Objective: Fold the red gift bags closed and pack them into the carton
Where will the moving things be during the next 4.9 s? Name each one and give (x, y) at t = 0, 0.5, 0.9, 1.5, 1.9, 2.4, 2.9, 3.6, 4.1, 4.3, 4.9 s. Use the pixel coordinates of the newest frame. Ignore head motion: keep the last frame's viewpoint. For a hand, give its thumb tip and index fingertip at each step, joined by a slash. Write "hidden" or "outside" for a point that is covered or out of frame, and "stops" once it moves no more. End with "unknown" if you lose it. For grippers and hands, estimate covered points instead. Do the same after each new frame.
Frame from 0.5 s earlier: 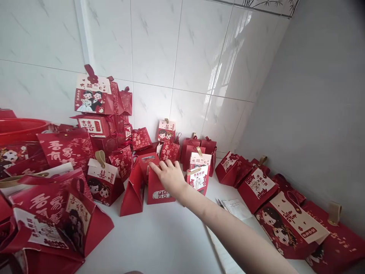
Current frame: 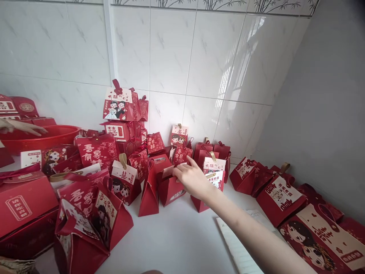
red gift bag with oval window and red ribbon loop: (172, 187) (233, 234) (225, 224) (232, 206) (261, 213) (269, 216) (263, 215) stops

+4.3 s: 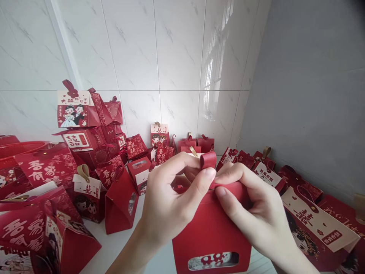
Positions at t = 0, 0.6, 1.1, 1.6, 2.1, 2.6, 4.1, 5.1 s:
red gift bag with oval window and red ribbon loop: (211, 230) (210, 230) (207, 235) (208, 235) (209, 240) (211, 232) (211, 205) (213, 210)
left hand: (211, 169)/(210, 173) (211, 170)/(211, 177) (211, 178)/(216, 183) (213, 181)/(218, 184) (207, 173)/(210, 183) (204, 164)/(197, 161) (205, 161)/(203, 153) (205, 167)/(207, 167)
right hand: (219, 185)/(217, 193) (218, 184)/(215, 193) (218, 195)/(216, 198) (215, 193)/(217, 200) (213, 188)/(213, 196) (212, 180)/(211, 187) (219, 161)/(215, 166) (220, 169)/(217, 178)

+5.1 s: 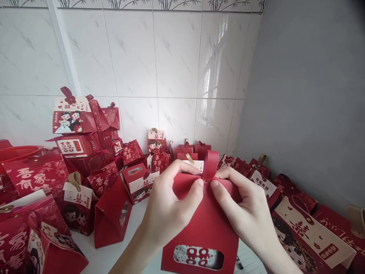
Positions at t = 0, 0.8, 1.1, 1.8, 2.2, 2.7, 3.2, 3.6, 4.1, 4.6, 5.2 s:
red gift bag with oval window and red ribbon loop: (202, 225) (207, 232) (208, 232) (207, 234) (205, 234) (208, 234) (207, 233) (206, 232) (203, 228) (206, 224) (211, 220)
left hand: (197, 178)/(198, 179) (199, 180)/(202, 181) (199, 179)/(202, 181) (200, 184)/(203, 184) (199, 184)/(201, 184) (200, 183)/(203, 185) (199, 188)/(204, 187) (199, 186)/(203, 186) (198, 184)/(201, 186) (204, 190)/(206, 192) (206, 190)/(210, 194)
right hand: (211, 181)/(208, 190) (214, 180)/(208, 186) (215, 181)/(210, 190) (215, 181)/(210, 191) (216, 182)/(206, 187) (217, 184)/(211, 193) (219, 188)/(215, 198) (218, 187)/(215, 197) (215, 186)/(214, 197) (222, 191)/(221, 182) (223, 176)/(227, 182)

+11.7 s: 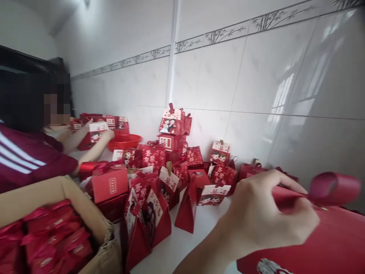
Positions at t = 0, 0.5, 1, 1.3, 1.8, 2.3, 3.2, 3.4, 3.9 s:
red gift bag with oval window and red ribbon loop: (314, 244) (304, 239) (317, 248) (339, 259) outside outside outside outside outside
left hand: (309, 204)/(310, 197) (311, 206)/(313, 198) (294, 190)/(298, 191) (315, 202)/(319, 205) (351, 220)/(352, 227) outside outside outside outside/(353, 237)

